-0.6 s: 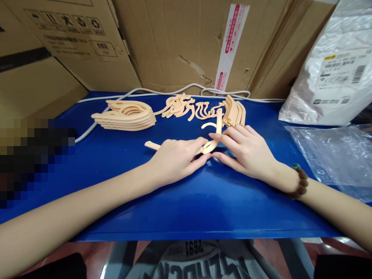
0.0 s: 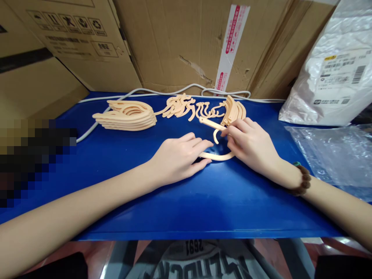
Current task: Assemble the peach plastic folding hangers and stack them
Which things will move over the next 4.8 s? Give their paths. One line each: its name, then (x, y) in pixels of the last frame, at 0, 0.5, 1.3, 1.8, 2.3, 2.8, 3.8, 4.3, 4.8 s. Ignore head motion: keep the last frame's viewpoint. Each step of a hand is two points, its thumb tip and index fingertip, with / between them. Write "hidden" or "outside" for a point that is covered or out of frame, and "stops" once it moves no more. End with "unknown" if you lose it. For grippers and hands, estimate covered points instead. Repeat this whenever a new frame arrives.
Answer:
peach plastic folding hanger: (224, 147) (223, 146) (216, 142) (220, 138) (234, 133) (233, 133) (231, 134) (230, 136) (227, 139)
peach hanger end piece: hidden hidden hidden (176, 91) (205, 107) (194, 143) (196, 152) (198, 153) (199, 156)
left hand: (209, 158)/(208, 147) (207, 151)/(206, 150) (177, 92)/(164, 95) (180, 91)/(171, 93) (205, 104)/(197, 120) (198, 145)/(188, 151) (202, 156)/(191, 159) (205, 158)/(192, 155) (205, 158)/(190, 156)
right hand: (229, 137)/(224, 137) (232, 138)/(225, 139) (212, 155)/(210, 148) (215, 153)/(214, 151) (215, 153)/(213, 146) (217, 155)/(214, 151) (213, 159)/(210, 151) (213, 160)/(208, 152) (213, 160)/(210, 155)

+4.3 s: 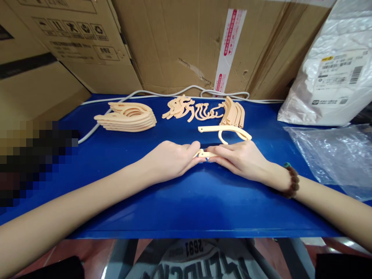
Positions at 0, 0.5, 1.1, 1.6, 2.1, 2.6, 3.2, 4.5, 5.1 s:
peach plastic folding hanger: (228, 136) (225, 139) (226, 139) (226, 138) (226, 139) (225, 139) (226, 138) (236, 144) (231, 142)
peach hanger end piece: (196, 153) (197, 156) (196, 156) (195, 156) (195, 156) (194, 156) (194, 158) (207, 174) (202, 166)
left hand: (204, 158)/(191, 155) (203, 158)/(189, 156) (201, 157)/(190, 157) (200, 156)/(190, 157) (200, 156)/(190, 156) (200, 156)/(190, 157) (200, 160)/(191, 159) (203, 174)/(197, 175) (203, 170)/(194, 172)
right hand: (212, 160)/(207, 153) (211, 160)/(208, 155) (212, 159)/(209, 154) (211, 159)/(208, 153) (212, 157)/(208, 152) (212, 159)/(208, 152) (211, 159)/(209, 154) (209, 177)/(215, 177) (209, 169)/(216, 166)

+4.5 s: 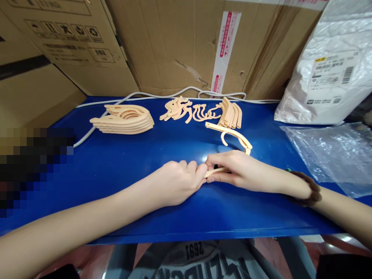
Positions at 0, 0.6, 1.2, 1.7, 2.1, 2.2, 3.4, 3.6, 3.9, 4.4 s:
peach plastic folding hanger: (234, 144) (229, 143) (234, 138) (222, 143) (226, 137) (227, 136) (226, 137) (224, 139) (223, 139) (225, 135)
peach hanger end piece: (205, 175) (200, 167) (195, 161) (190, 156) (184, 144) (186, 143) (194, 156) stops
left hand: (202, 175)/(195, 177) (202, 171)/(192, 174) (202, 158)/(195, 167) (201, 162)/(195, 162) (195, 147)/(183, 151) (196, 145)/(185, 151) (197, 159)/(187, 157) stops
right hand: (208, 178)/(214, 178) (208, 170)/(215, 167) (211, 166)/(217, 163) (209, 164)/(213, 158) (210, 160)/(213, 156) (211, 158)/(215, 155) (210, 160)/(214, 157) (210, 161)/(212, 157) (210, 161)/(212, 157) (211, 160)/(213, 155)

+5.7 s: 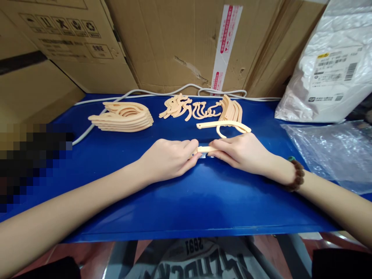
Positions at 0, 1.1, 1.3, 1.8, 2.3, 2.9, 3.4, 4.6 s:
peach plastic folding hanger: (226, 131) (214, 134) (214, 137) (217, 145) stops
peach hanger end piece: (195, 153) (187, 147) (187, 149) (189, 163) (189, 158) (189, 118) (189, 122) (199, 132)
left hand: (199, 154)/(190, 154) (193, 146)/(184, 147) (193, 148)/(185, 148) (193, 163)/(187, 163) (187, 159)/(184, 159) (177, 142)/(188, 146) (179, 143)/(187, 144) (198, 158)/(190, 148)
right hand: (210, 154)/(215, 152) (220, 138)/(221, 134) (219, 137)/(219, 134) (218, 138)/(217, 137) (219, 137)/(220, 138) (218, 138)/(217, 139) (220, 136)/(216, 135) (222, 133)/(218, 127)

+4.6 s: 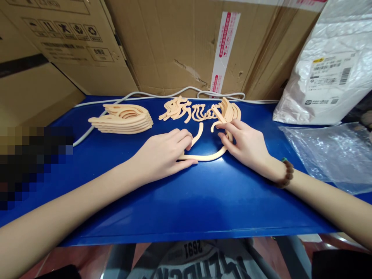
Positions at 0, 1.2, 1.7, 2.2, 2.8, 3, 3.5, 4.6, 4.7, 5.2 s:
peach plastic folding hanger: (215, 146) (208, 153) (202, 160) (191, 156) (190, 150) (190, 151) (186, 150) (187, 150) (194, 151) (204, 150)
peach hanger end piece: (198, 134) (193, 141) (198, 145) (200, 146) (198, 143) stops
peach hanger end piece: hidden hidden hidden hidden hidden hidden hidden (190, 94) (200, 112) (223, 150)
left hand: (197, 160)/(189, 150) (188, 146)/(196, 138) (199, 156)/(195, 142) (193, 148)/(194, 146) (188, 142)/(187, 144) (191, 140)/(187, 141) (184, 110)/(179, 113) (188, 104)/(184, 116) (197, 124)/(191, 133) (201, 154)/(200, 152)
right hand: (221, 135)/(217, 129) (215, 146)/(211, 144) (213, 160)/(208, 156) (209, 157)/(213, 148) (210, 159)/(212, 155) (210, 158)/(211, 155) (210, 159)/(212, 155) (211, 157)/(207, 146) (211, 157)/(205, 135) (220, 148)/(213, 143)

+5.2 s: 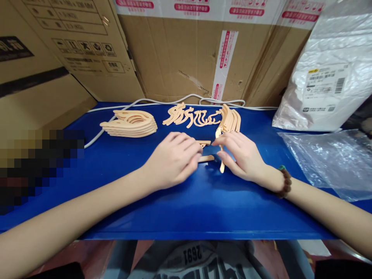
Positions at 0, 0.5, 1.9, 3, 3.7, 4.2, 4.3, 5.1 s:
peach plastic folding hanger: (203, 153) (191, 151) (198, 146) (199, 147) (201, 149) (201, 151) (201, 151) (202, 154)
peach hanger end piece: (221, 153) (212, 144) (213, 147) (213, 148) (214, 151) (215, 154) (216, 154) (219, 159)
left hand: (200, 157)/(200, 155) (189, 143)/(189, 141) (200, 155)/(195, 157) (199, 156)/(199, 156) (199, 157)/(199, 159) (199, 159)/(199, 161) stops
right hand: (218, 152)/(212, 147) (224, 148)/(217, 154) (213, 148)/(215, 148) (210, 153)/(214, 152) (212, 156)/(216, 151) (213, 157)/(213, 151) (212, 158)/(213, 151) (211, 161)/(213, 153)

